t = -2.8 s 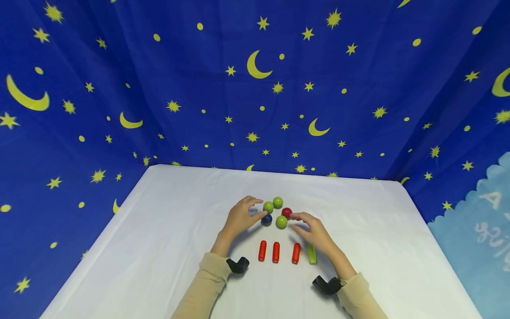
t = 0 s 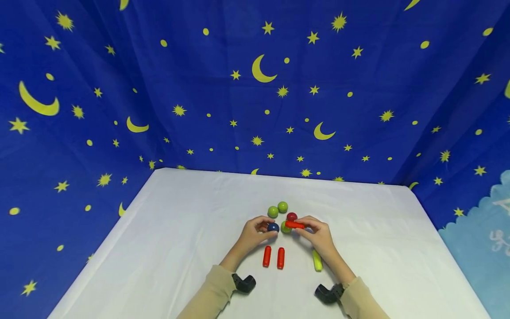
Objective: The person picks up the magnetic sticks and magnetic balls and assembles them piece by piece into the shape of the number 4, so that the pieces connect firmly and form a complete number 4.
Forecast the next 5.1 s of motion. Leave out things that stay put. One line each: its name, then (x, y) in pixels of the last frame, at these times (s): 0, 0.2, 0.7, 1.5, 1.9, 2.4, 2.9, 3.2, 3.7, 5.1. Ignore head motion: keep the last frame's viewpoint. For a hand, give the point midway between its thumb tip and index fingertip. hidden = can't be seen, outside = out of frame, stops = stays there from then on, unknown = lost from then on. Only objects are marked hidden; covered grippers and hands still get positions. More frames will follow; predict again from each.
dark blue magnetic ball: (273, 228) (273, 228) (275, 228) (274, 227) (271, 225) (269, 224) (269, 223) (269, 224) (269, 223) (265, 220)
red magnetic stick: (296, 225) (293, 226) (291, 229) (290, 229) (287, 227) (284, 225) (284, 225) (284, 225) (284, 224) (279, 222)
green magnetic ball: (285, 228) (285, 228) (285, 228) (285, 228) (285, 228) (285, 228) (285, 228) (285, 228) (285, 229) (301, 222)
left hand: (274, 228) (274, 228) (275, 228) (274, 227) (272, 224) (271, 222) (270, 222) (270, 222) (270, 222) (267, 218)
right hand: (293, 226) (292, 226) (289, 230) (289, 229) (290, 228) (294, 220) (288, 222) (285, 225) (281, 230) (298, 220)

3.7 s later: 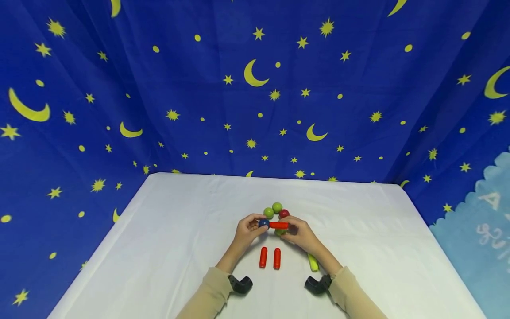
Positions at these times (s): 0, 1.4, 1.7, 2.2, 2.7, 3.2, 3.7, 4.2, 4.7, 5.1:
dark blue magnetic ball: (264, 224) (260, 221) (261, 222) (262, 223) (262, 222) (260, 219) (259, 215) (260, 212) stops
red magnetic stick: (279, 225) (274, 223) (275, 223) (277, 224) (276, 224) (274, 222) (270, 225) (266, 225) stops
green magnetic ball: (280, 229) (296, 222) (294, 222) (292, 225) (292, 225) (290, 226) (281, 234) (273, 238) (268, 238) (266, 237)
left hand: (265, 223) (262, 220) (262, 220) (264, 222) (263, 221) (260, 217) stops
right hand: (276, 230) (292, 221) (291, 222) (289, 225) (288, 225) (286, 226) (276, 235) (269, 239) (266, 239) (264, 238)

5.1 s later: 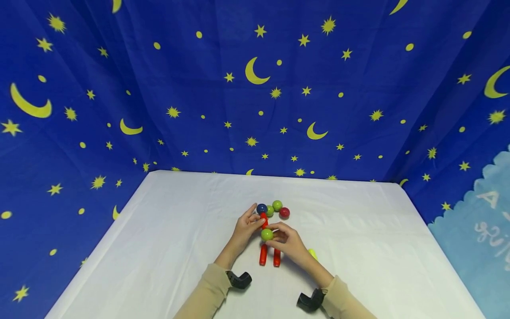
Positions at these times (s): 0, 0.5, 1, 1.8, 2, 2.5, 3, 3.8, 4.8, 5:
green magnetic ball: (267, 235) (260, 231) (259, 230) (260, 231) (259, 231) (258, 230) (258, 230) (257, 231) stops
red magnetic stick: (263, 255) (263, 255) (263, 255) (264, 255) (263, 256) (261, 256) (268, 241) (274, 232) (270, 235) (270, 236)
right hand: (264, 236) (265, 237) (262, 248) (262, 252) (263, 252) (263, 252) (269, 240) (275, 234) (271, 237) (272, 238)

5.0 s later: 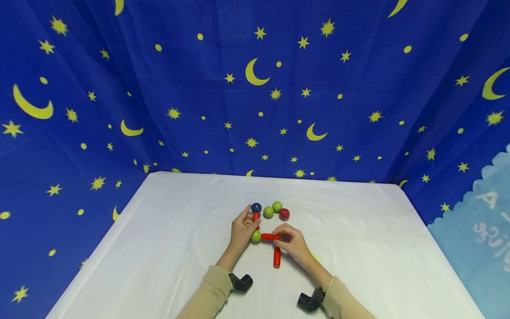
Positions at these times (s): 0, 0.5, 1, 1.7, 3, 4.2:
red magnetic ball: (284, 214) (284, 214) (284, 214) (284, 214) (286, 215) (287, 236)
right hand: (272, 239) (270, 239) (274, 232) (285, 214) (283, 214) (281, 235)

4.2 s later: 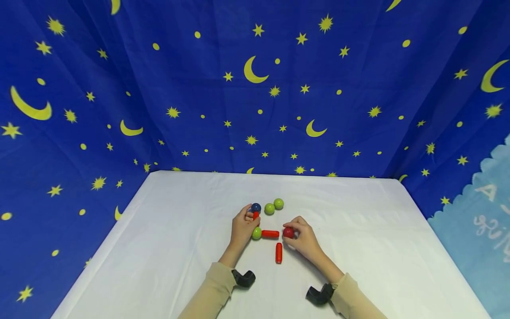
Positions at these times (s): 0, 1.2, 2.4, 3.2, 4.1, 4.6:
lime green magnetic stick: (316, 254) (316, 254) (316, 254) (313, 254) (310, 250) (309, 241)
right hand: (282, 232) (279, 234) (301, 235) (303, 241) (305, 250) (304, 242)

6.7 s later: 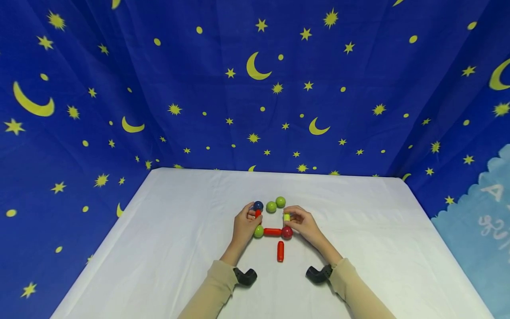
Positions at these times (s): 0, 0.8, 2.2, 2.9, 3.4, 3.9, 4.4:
right hand: (282, 218) (286, 212) (287, 204) (280, 201) stops

